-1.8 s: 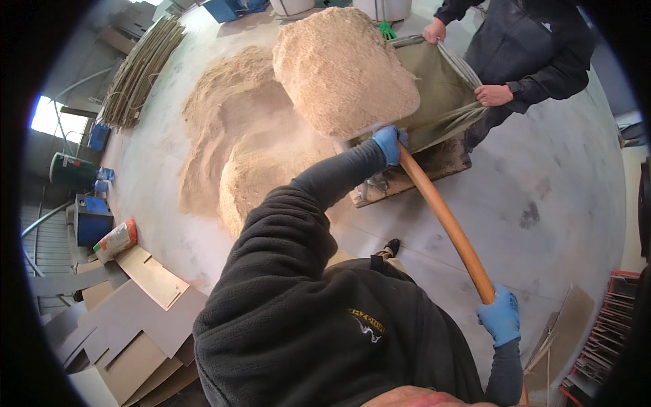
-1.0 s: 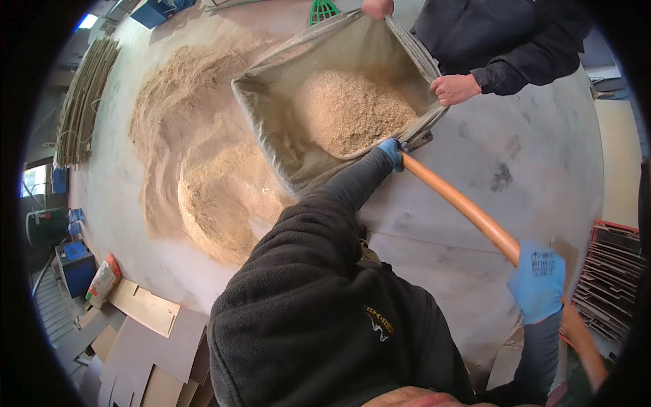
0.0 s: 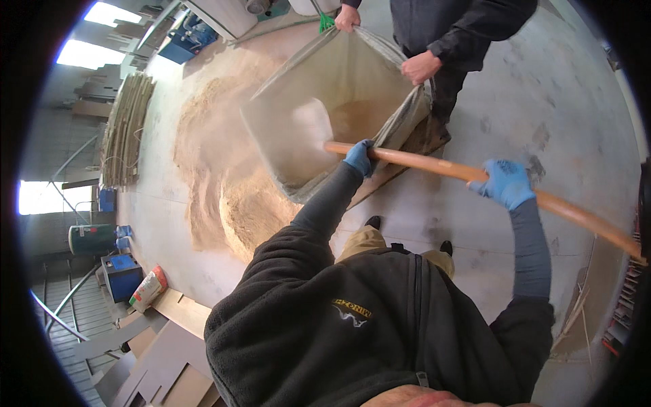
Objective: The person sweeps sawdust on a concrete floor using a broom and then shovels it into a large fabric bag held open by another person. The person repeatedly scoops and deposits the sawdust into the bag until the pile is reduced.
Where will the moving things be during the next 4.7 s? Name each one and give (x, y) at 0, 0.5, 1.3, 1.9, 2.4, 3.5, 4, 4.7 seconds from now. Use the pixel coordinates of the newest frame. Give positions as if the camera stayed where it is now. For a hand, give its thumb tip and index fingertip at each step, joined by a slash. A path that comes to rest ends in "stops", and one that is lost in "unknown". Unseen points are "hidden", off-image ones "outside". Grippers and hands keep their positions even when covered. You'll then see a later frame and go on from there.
white scoop shovel with wooden handle: (397, 158) (444, 213) (430, 335) (470, 354) (484, 349) (500, 353) stops
left hand: (370, 140)/(372, 147) (422, 183)/(420, 187) (398, 317)/(400, 320) (424, 321)/(426, 324) (447, 322)/(451, 317) (469, 316)/(472, 315) (473, 314)/(476, 311) (477, 311)/(480, 308)
right hand: (473, 186)/(489, 177) (496, 263)/(507, 253) (473, 345)/(480, 336) (615, 309)/(617, 311) (583, 328)/(587, 331) (579, 365)/(579, 368) stops

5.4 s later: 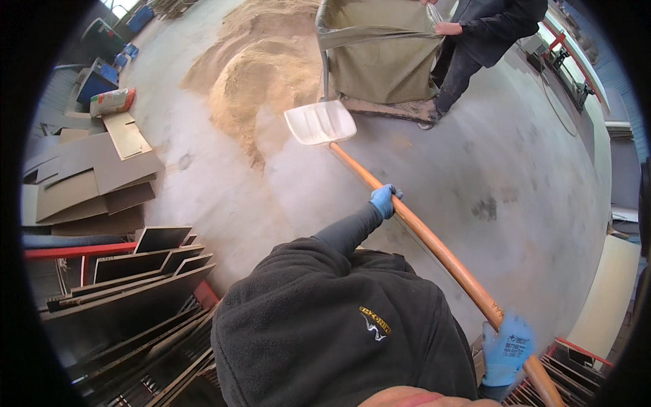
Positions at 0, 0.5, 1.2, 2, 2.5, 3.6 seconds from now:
white scoop shovel with wooden handle: (376, 185) (360, 154) (349, 88) (331, 120) (342, 141) (284, 68)
left hand: (394, 189)/(395, 190) (376, 167)/(376, 167) (365, 104)/(365, 106) (380, 153)/(382, 155) (389, 179)/(393, 182) (291, 74)/(292, 77)
right hand: (491, 328)/(507, 321) (459, 290)/(476, 287) (409, 161)/(424, 155) (455, 229)/(470, 225) (454, 255)/(470, 249) (307, 92)/(317, 92)

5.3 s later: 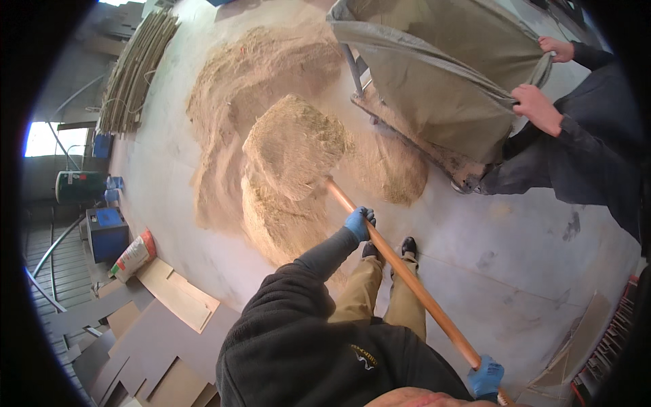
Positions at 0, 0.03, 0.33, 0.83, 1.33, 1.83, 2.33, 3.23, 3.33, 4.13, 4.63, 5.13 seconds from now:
white scoop shovel with wooden handle: (372, 233) (373, 233) (407, 222) (519, 177) (511, 192) (512, 173) (503, 181) (525, 241) (527, 251) (421, 333) (445, 367) (457, 371)
left hand: (367, 210)/(367, 210) (368, 209)/(368, 210) (390, 188)/(392, 188) (487, 132)/(487, 129) (489, 162)/(490, 164) (483, 136)/(479, 139) (485, 148)/(487, 148) (533, 205)/(535, 206) (537, 216)/(540, 216) (439, 324)/(442, 327) (461, 352)/(462, 351) (481, 364)/(480, 363)
right hand: (474, 369)/(480, 363) (476, 373)/(482, 367) (518, 374)/(524, 368) (575, 359)/(582, 352) (541, 382)/(540, 380) (533, 356)/(522, 355) (506, 353)/(510, 345) (522, 351)/(528, 345) (529, 349)/(537, 342) (529, 395)/(538, 385) outside/(552, 405) outside

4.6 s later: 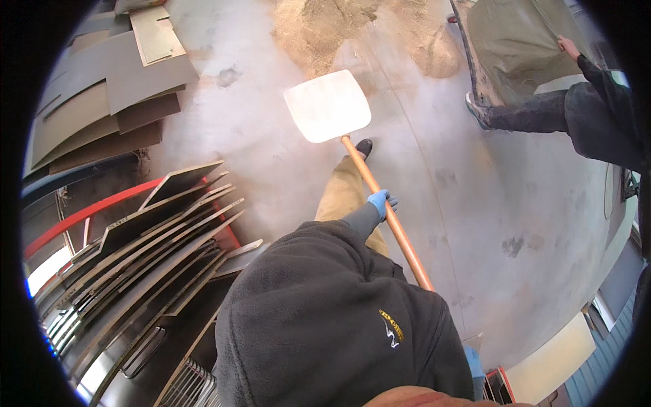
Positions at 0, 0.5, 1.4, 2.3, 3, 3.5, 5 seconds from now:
white scoop shovel with wooden handle: (372, 184) (370, 216) (317, 26) (325, 13) (323, 24) (327, 17) outside
left hand: (388, 195)/(389, 196) (389, 240)/(387, 242) (331, 45)/(329, 45) (327, 9)/(327, 17) (325, 16)/(326, 17) (332, 12)/(333, 12) outside
right hand: (445, 356)/(457, 350) (418, 380)/(428, 377) (303, 90)/(315, 103) (326, 63)/(336, 68) (327, 60)/(332, 61) (322, 61)/(328, 62) (453, 40)/(460, 49)

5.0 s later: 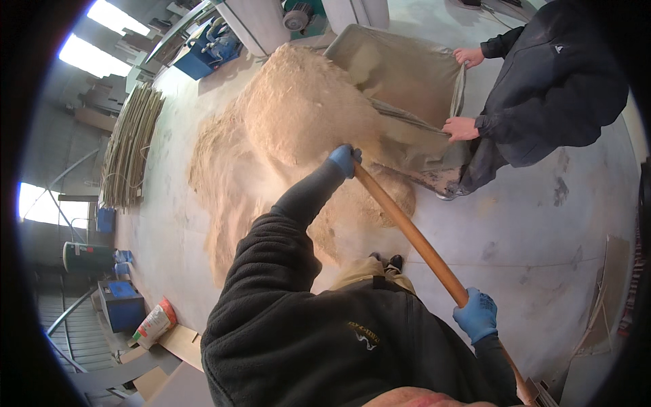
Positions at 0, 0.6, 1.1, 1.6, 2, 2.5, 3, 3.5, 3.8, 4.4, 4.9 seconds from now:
white scoop shovel with wooden handle: (373, 187) (414, 149) (444, 145) (461, 148) (454, 181) (440, 282) (480, 326) (488, 344) (502, 357) (531, 368) (552, 352)
left hand: (351, 148)/(352, 147) (396, 131)/(393, 132) (419, 121)/(416, 124) (433, 116)/(434, 118) (440, 147)/(441, 151) (409, 261)/(413, 263) (449, 317)/(452, 315) (462, 333)/(465, 331) (487, 345)/(490, 343) (508, 345)/(512, 343) (533, 333)/(536, 329)
right hand: (461, 307)/(467, 300) (468, 255)/(466, 256) (502, 225)/(494, 227) (521, 233)/(518, 231) (514, 257)/(515, 250) (511, 299)/(515, 291) (548, 315)/(548, 308) (545, 335)/(545, 332) (539, 360)/(540, 356) (605, 357)/(606, 356) (584, 362)/(586, 359)

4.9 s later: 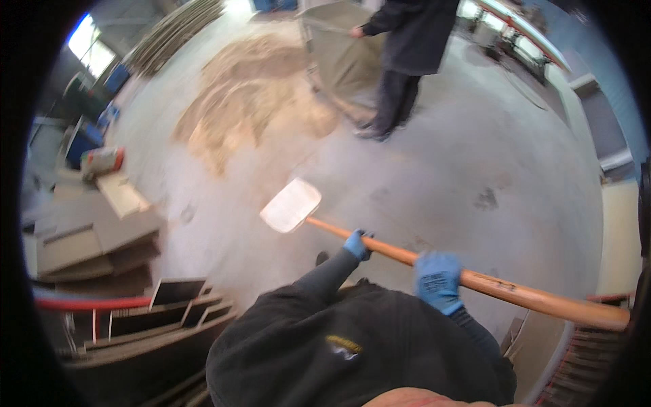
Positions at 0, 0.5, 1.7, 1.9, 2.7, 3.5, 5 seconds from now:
white scoop shovel with wooden handle: (374, 245) (388, 237) (354, 238) (357, 240) (363, 242) (369, 238) (298, 181)
left hand: (364, 230)/(372, 232) (377, 223)/(380, 226) (384, 230)/(384, 240) (386, 230)/(386, 242) (387, 231)/(392, 243) (386, 227)/(392, 239) (334, 183)/(338, 184)
right hand: (425, 270)/(428, 263) (497, 281)/(521, 291) (542, 283)/(550, 260) (543, 282)/(549, 262) (539, 289)/(548, 268) (538, 277)/(547, 259) (409, 184)/(422, 178)

